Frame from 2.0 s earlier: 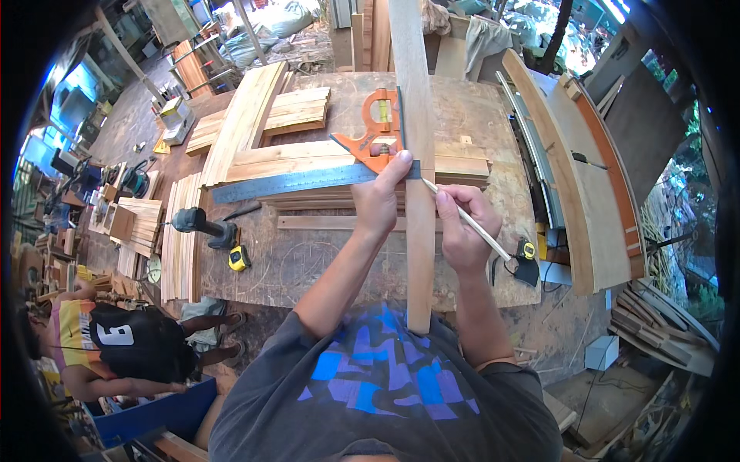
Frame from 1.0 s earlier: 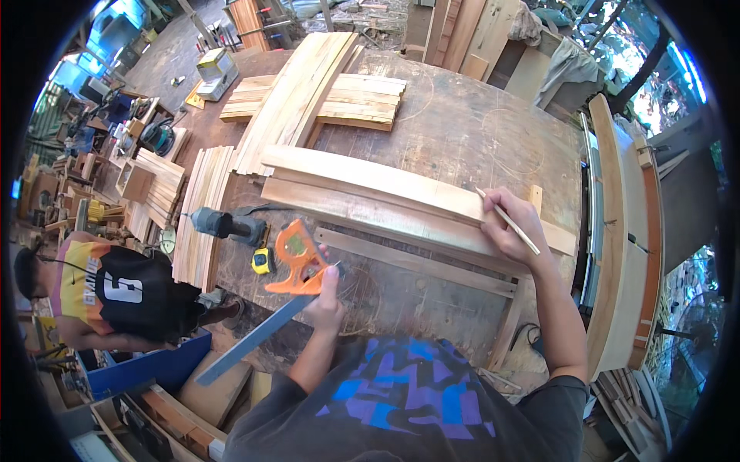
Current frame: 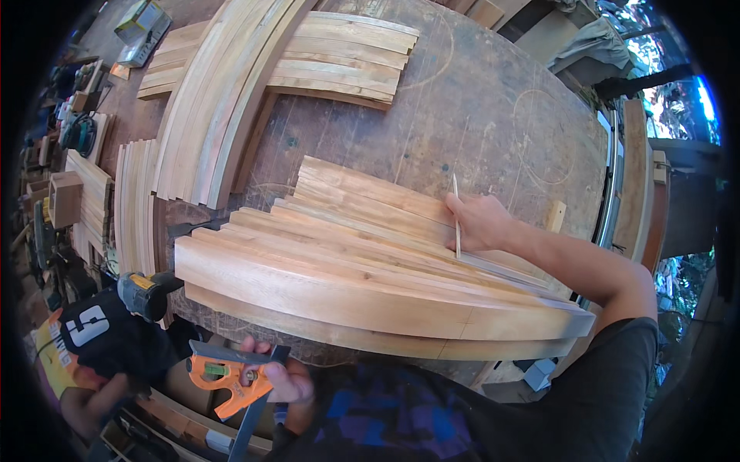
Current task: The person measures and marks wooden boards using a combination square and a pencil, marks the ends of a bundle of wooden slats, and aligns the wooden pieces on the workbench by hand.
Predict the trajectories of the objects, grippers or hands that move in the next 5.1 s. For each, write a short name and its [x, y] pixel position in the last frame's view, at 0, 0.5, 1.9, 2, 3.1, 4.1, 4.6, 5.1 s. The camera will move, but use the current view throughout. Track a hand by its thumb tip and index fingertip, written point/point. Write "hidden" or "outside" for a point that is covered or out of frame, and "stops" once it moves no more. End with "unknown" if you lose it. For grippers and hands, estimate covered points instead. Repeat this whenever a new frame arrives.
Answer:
orange combination square with steel ruler: [245, 390] [247, 380] [237, 378] [236, 378] [250, 389] outside [302, 439] outside
pale wooden pencil: [457, 216] [461, 213] [459, 195] [461, 191] [468, 172] [587, 447] [409, 339] [476, 417]
long wooden slat: [410, 216] [403, 215] [411, 167] [414, 164] [428, 171] outside [402, 328] [452, 396]
long wooden slat: [414, 200] [406, 198] [405, 183] [407, 180] [418, 184] [521, 448] [398, 340] [407, 342]
left hand: [270, 367]/[240, 349] [280, 362]/[253, 338] [265, 358]/[247, 347] [266, 358]/[247, 351] [271, 364]/[257, 362] [280, 450]/[258, 445] [335, 430]/[324, 427] outside
right hand: [454, 248]/[457, 212] [457, 237]/[457, 208] [462, 220]/[460, 192] [461, 214]/[460, 187] [464, 183]/[470, 171] [565, 446]/[595, 446] [406, 342]/[409, 340] [437, 425]/[474, 413]

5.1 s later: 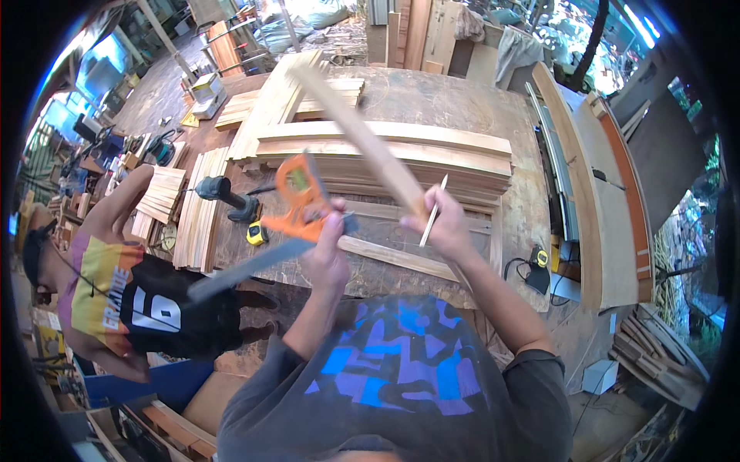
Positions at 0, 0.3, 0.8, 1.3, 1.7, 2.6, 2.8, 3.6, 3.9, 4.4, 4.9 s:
orange combination square with steel ruler: [295, 225] [364, 141] [400, 151] [417, 146] [418, 142] [411, 150] [413, 149] [409, 147] [348, 148] [291, 240] [296, 248]
pale wooden pencil: [434, 211] [457, 168] [478, 183] [485, 185] [487, 185] [507, 228] [497, 226] [492, 218] [442, 226] [451, 175] [453, 198]
long wooden slat: [382, 156] [440, 155] [495, 177] [531, 161] [534, 159] [498, 159] [500, 162] [490, 154] [414, 123] [363, 135] [360, 142]
left hand: [333, 215]/[321, 211] [392, 131]/[391, 111] [436, 152]/[432, 144] [450, 150]/[441, 143] [455, 147]/[441, 141] [449, 156]/[435, 149] [449, 156]/[437, 149] [447, 152]/[437, 147] [387, 136]/[373, 132] [315, 225]/[305, 224] [318, 238]/[311, 236]
right hand: [402, 223]/[431, 210] [421, 152]/[450, 152] [465, 159]/[478, 169] [476, 161]/[489, 172] [478, 159]/[493, 172] [503, 205]/[493, 193] [483, 205]/[481, 192] [478, 196]/[474, 184] [424, 213]/[440, 194] [437, 175]/[434, 160] [439, 183]/[438, 177]

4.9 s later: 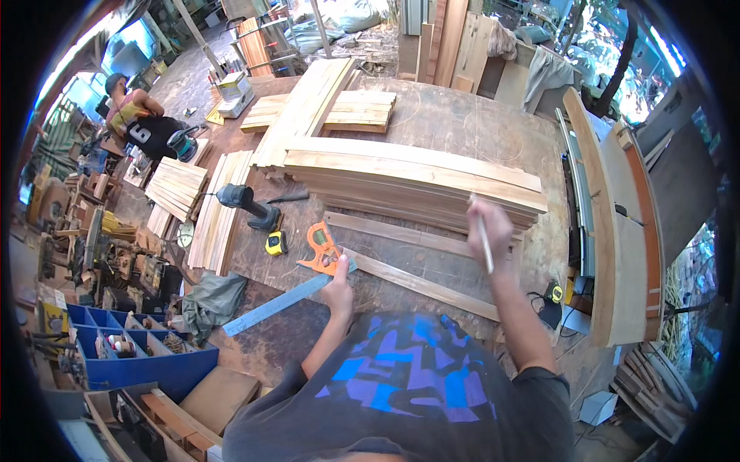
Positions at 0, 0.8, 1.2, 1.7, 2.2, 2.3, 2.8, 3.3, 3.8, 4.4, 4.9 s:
orange combination square with steel ruler: [318, 266] [333, 223] [406, 172] [433, 177] [437, 181] [436, 180] [439, 182] [437, 182] [411, 181] [328, 297] [312, 300]
pale wooden pencil: [482, 234] [470, 252] [475, 249] [490, 262] [495, 267] [526, 277] [526, 270] [523, 268] [511, 276] [502, 158] [498, 156]
long wooden slat: [419, 285] [438, 158] [468, 160] [487, 176] [492, 180] [492, 178] [493, 179] [491, 177] [466, 168] [424, 138] [414, 147]
left hand: [341, 258]/[334, 255] [374, 215]/[361, 202] [448, 173]/[440, 166] [473, 185]/[460, 179] [479, 190]/[469, 183] [479, 189]/[468, 183] [480, 194]/[466, 186] [479, 195]/[461, 184] [458, 184]/[443, 176] [355, 293]/[348, 288] [338, 298]/[332, 295]
right hand: [470, 217]/[470, 211] [440, 246]/[472, 244] [468, 217]/[486, 225] [481, 234]/[497, 247] [501, 235]/[502, 238] [530, 237]/[519, 227] [509, 236]/[510, 227] [503, 233]/[505, 230] [475, 252]/[489, 240] [477, 167]/[479, 148] [470, 165]/[470, 149]

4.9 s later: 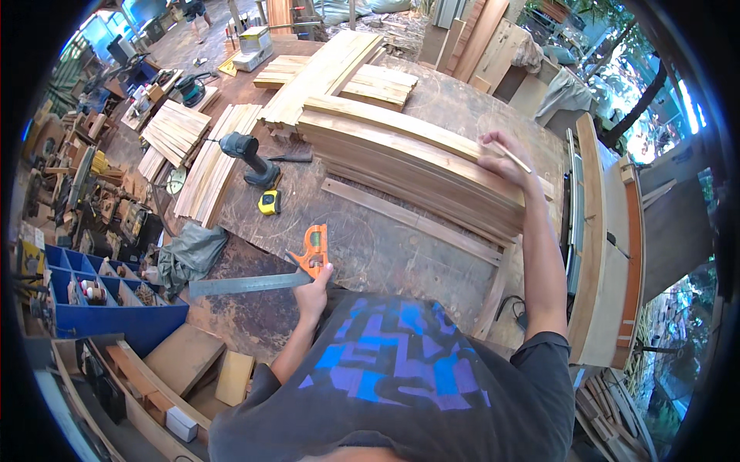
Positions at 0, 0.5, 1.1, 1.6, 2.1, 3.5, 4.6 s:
orange combination square with steel ruler: [301, 266] [334, 267] [379, 277] [439, 288] [502, 286] [532, 267] [532, 267]
pale wooden pencil: [511, 156] hidden hidden hidden hidden [539, 295] [529, 242]
long wooden slat: [428, 131] [441, 137] stops
left hand: [327, 266]/[321, 263] [352, 279]/[349, 273] [375, 309]/[375, 293] [420, 305]/[415, 294] [418, 274]/[417, 260] [475, 194]/[474, 177] [482, 148]/[463, 150]
right hand: [482, 158]/[485, 144] [431, 249]/[428, 249] [401, 303]/[406, 295] [419, 305]/[424, 301] [497, 299]/[497, 300] [538, 293]/[537, 288] [529, 239]/[526, 238]

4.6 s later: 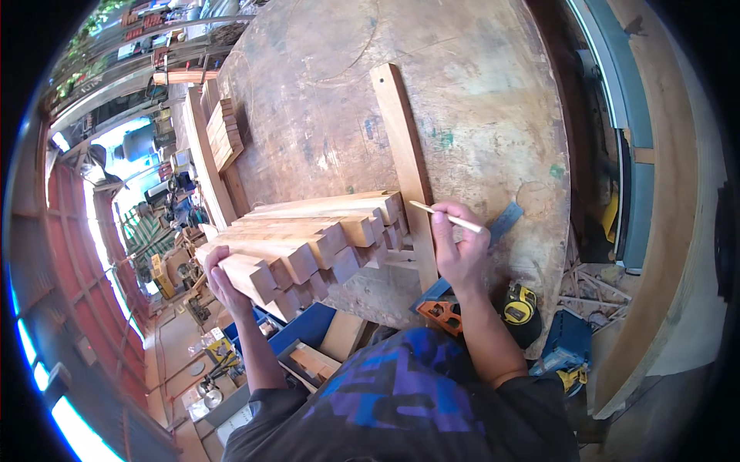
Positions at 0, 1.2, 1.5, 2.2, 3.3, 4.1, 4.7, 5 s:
pale wooden pencil: [446, 216] [427, 219] [426, 218] [442, 228] [422, 254] [387, 258] [388, 268] [378, 281]
right hand: [440, 212]/[438, 208] [422, 220]/[420, 208] [420, 220]/[418, 211] [437, 230]/[435, 222] [416, 257]/[412, 249] [380, 261]/[375, 252] [382, 273]/[375, 262] [373, 283]/[365, 274]

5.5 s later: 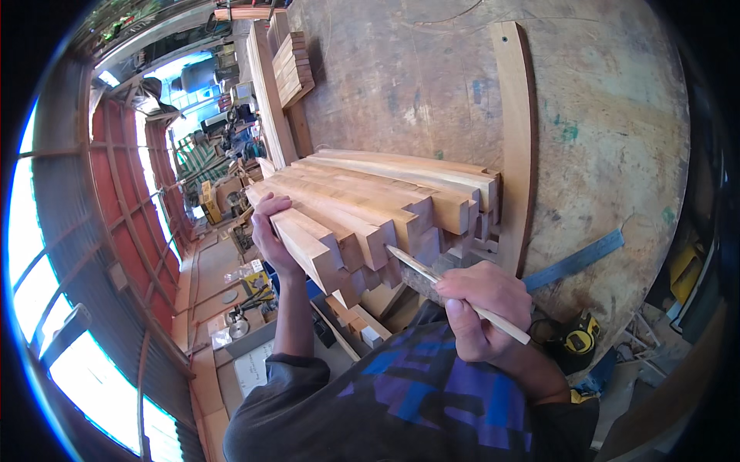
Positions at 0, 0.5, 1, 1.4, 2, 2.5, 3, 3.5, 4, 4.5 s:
pale wooden pencil: [458, 295] [415, 307] [414, 327] [425, 346] [435, 334] [455, 331] [467, 315] [477, 312] [482, 294] [504, 288]
left hand: [252, 218]/[286, 203] [254, 216]/[288, 202] [255, 212]/[289, 198] [254, 207]/[287, 194] [254, 206]/[287, 194] [251, 205]/[285, 196] [249, 208]/[281, 197] [246, 207]/[279, 197] [244, 206]/[276, 194] [243, 203]/[275, 192]
right hand: [450, 299]/[443, 289] [404, 304]/[396, 296] [414, 333]/[402, 327] [418, 344]/[408, 341] [429, 330]/[421, 325] [448, 328]/[441, 321] [462, 315]/[455, 305] [471, 306]/[467, 298] [478, 293]/[473, 283] [497, 285]/[493, 275]

